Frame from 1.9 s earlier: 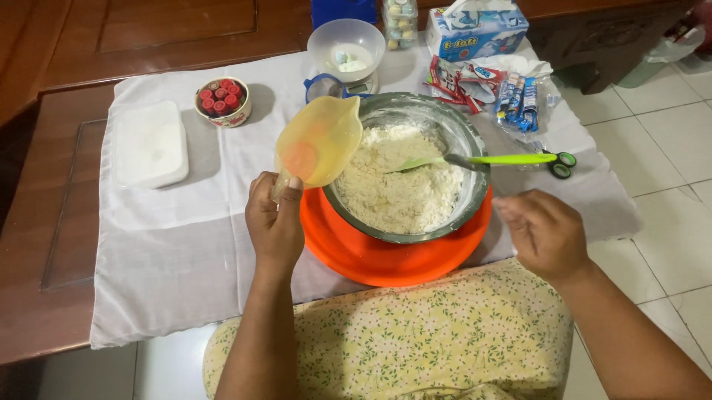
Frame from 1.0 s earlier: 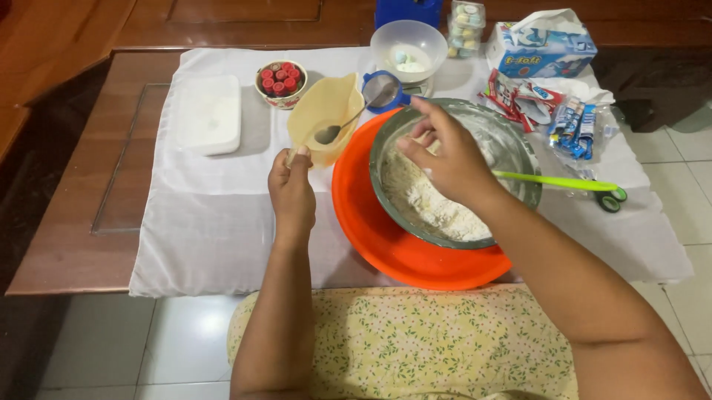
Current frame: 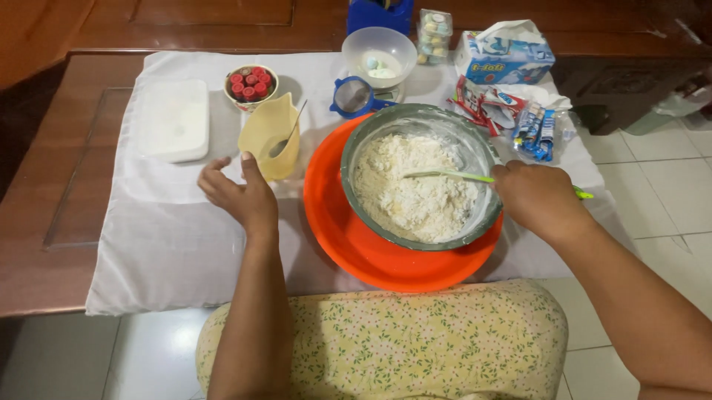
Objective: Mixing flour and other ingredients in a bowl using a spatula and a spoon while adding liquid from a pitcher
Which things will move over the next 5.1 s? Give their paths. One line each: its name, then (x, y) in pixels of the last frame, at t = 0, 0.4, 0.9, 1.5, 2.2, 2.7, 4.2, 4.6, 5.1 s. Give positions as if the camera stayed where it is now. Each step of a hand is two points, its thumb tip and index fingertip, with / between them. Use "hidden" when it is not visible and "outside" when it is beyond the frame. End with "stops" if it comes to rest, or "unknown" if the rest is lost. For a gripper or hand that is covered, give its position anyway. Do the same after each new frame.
green spatula: (492, 180) (504, 180) (466, 177) (467, 190) (451, 190) (475, 193) (483, 164) (461, 162) (476, 186)
left hand: (248, 152)/(228, 160) (351, 185)/(340, 163) (347, 183)/(339, 162) (357, 192)/(355, 197) (357, 183)/(353, 193) (359, 185)/(354, 189) (356, 183)/(353, 188) (359, 182)/(345, 160) (349, 174)/(344, 157)
right hand: (501, 183)/(506, 184) (507, 175)/(504, 193) (474, 186)/(459, 176) (479, 197)/(456, 187) (462, 198)/(448, 187) (481, 200)/(469, 188) (501, 166)/(490, 169) (462, 167)/(465, 176) (500, 200)/(476, 187)

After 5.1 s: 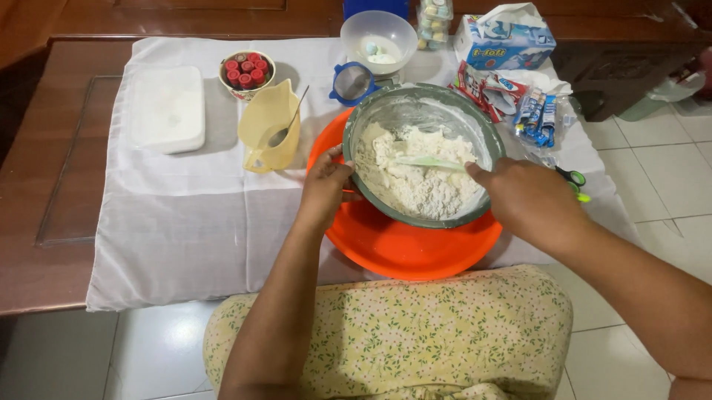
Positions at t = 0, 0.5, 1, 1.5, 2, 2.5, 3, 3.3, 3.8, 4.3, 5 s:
green spatula: (478, 172) (459, 155) (465, 169) (468, 182) (478, 120) (484, 166) (495, 188) (462, 175) (499, 163) (469, 171) (485, 141)
left hand: (349, 163)/(343, 146) (381, 202)/(380, 207) (359, 169)/(352, 166) (359, 168)/(352, 169) (361, 168)/(356, 171) (365, 174)/(358, 175) (355, 167)/(354, 170) (368, 186)/(357, 185) (365, 169)/(363, 181) (383, 190)/(378, 198) (378, 183)/(374, 199)
right hand: (503, 185)/(478, 173) (471, 165)/(454, 154) (468, 178)/(460, 173) (477, 191)/(460, 180) (484, 119)/(486, 129) (487, 165)/(491, 183) (508, 200)/(482, 181) (475, 182)/(457, 169) (506, 169)/(504, 181) (480, 186)/(462, 172) (501, 149)/(478, 145)

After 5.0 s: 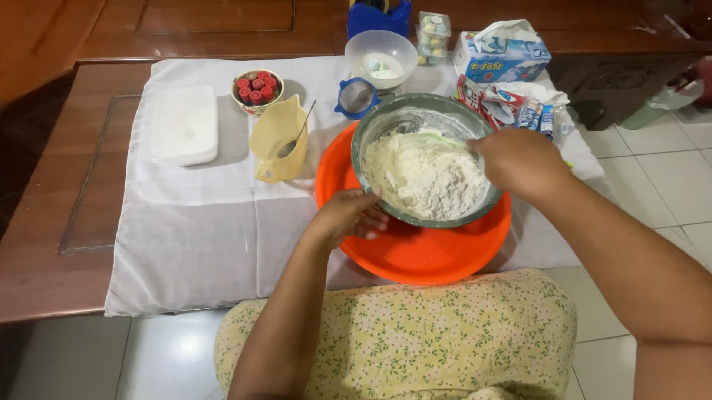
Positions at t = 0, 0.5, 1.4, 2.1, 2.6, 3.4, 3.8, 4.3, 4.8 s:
green spatula: (483, 149) (485, 172) (470, 191) (480, 169) (483, 182) (479, 135) (488, 172) (489, 185) (467, 173)
left hand: (379, 191)/(376, 206) (371, 181)/(367, 188) (366, 184)/(364, 191) (367, 177)/(365, 184) (362, 170)/(362, 180) (374, 179)/(366, 183) (380, 188)/(373, 179) (378, 189)/(370, 181) (373, 185)/(367, 193)
right hand: (498, 156)/(476, 153) (492, 177)/(491, 186) (484, 203)/(463, 192) (482, 165)/(480, 172) (514, 199)/(481, 185) (480, 136)/(482, 140) (482, 165)/(491, 183) (493, 192)/(483, 181) (486, 188)/(458, 171)

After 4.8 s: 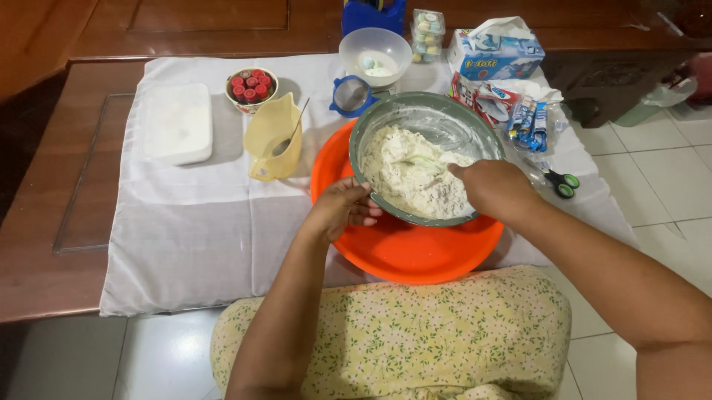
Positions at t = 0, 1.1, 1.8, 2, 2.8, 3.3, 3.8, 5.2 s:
green spatula: (463, 170) (473, 186) (493, 161) (514, 161) (482, 187) (466, 188) (494, 186) (492, 152)
gray-green mixing bowl: (427, 159) (428, 160) (427, 162) (428, 161) (427, 163) (427, 163) (427, 166) (418, 178)
left hand: (369, 183)/(363, 191) (368, 183)/(359, 184) (381, 195)/(377, 208) (366, 175)/(370, 184) (369, 179)/(371, 188) (366, 178)/(367, 187) (361, 186)/(356, 191) (357, 184)/(352, 184)
right hand: (481, 184)/(453, 168) (484, 202)/(467, 180) (510, 166)/(487, 162) (519, 168)/(514, 177) (489, 196)/(472, 176) (486, 200)/(462, 194) (500, 185)/(494, 196) (489, 155)/(488, 155)

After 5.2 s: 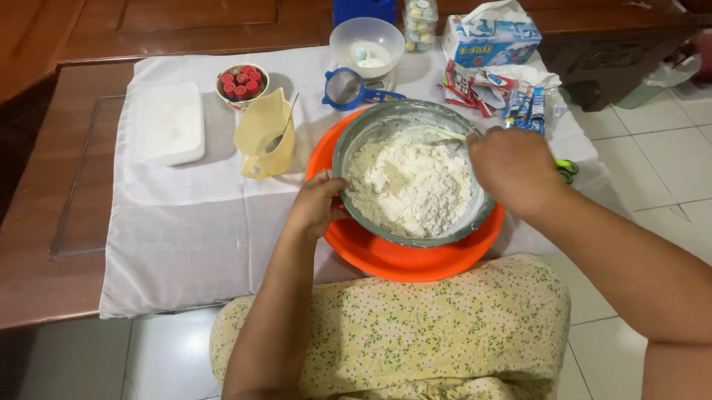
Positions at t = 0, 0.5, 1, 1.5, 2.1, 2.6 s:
green spatula: (487, 144) (484, 195) (475, 180) (480, 163) (472, 160) (472, 160)
right hand: (484, 148)/(485, 148) (487, 194)/(487, 205) (494, 188)/(476, 177) (486, 141)/(484, 138) (494, 156)/(485, 148) (494, 136)/(486, 139)

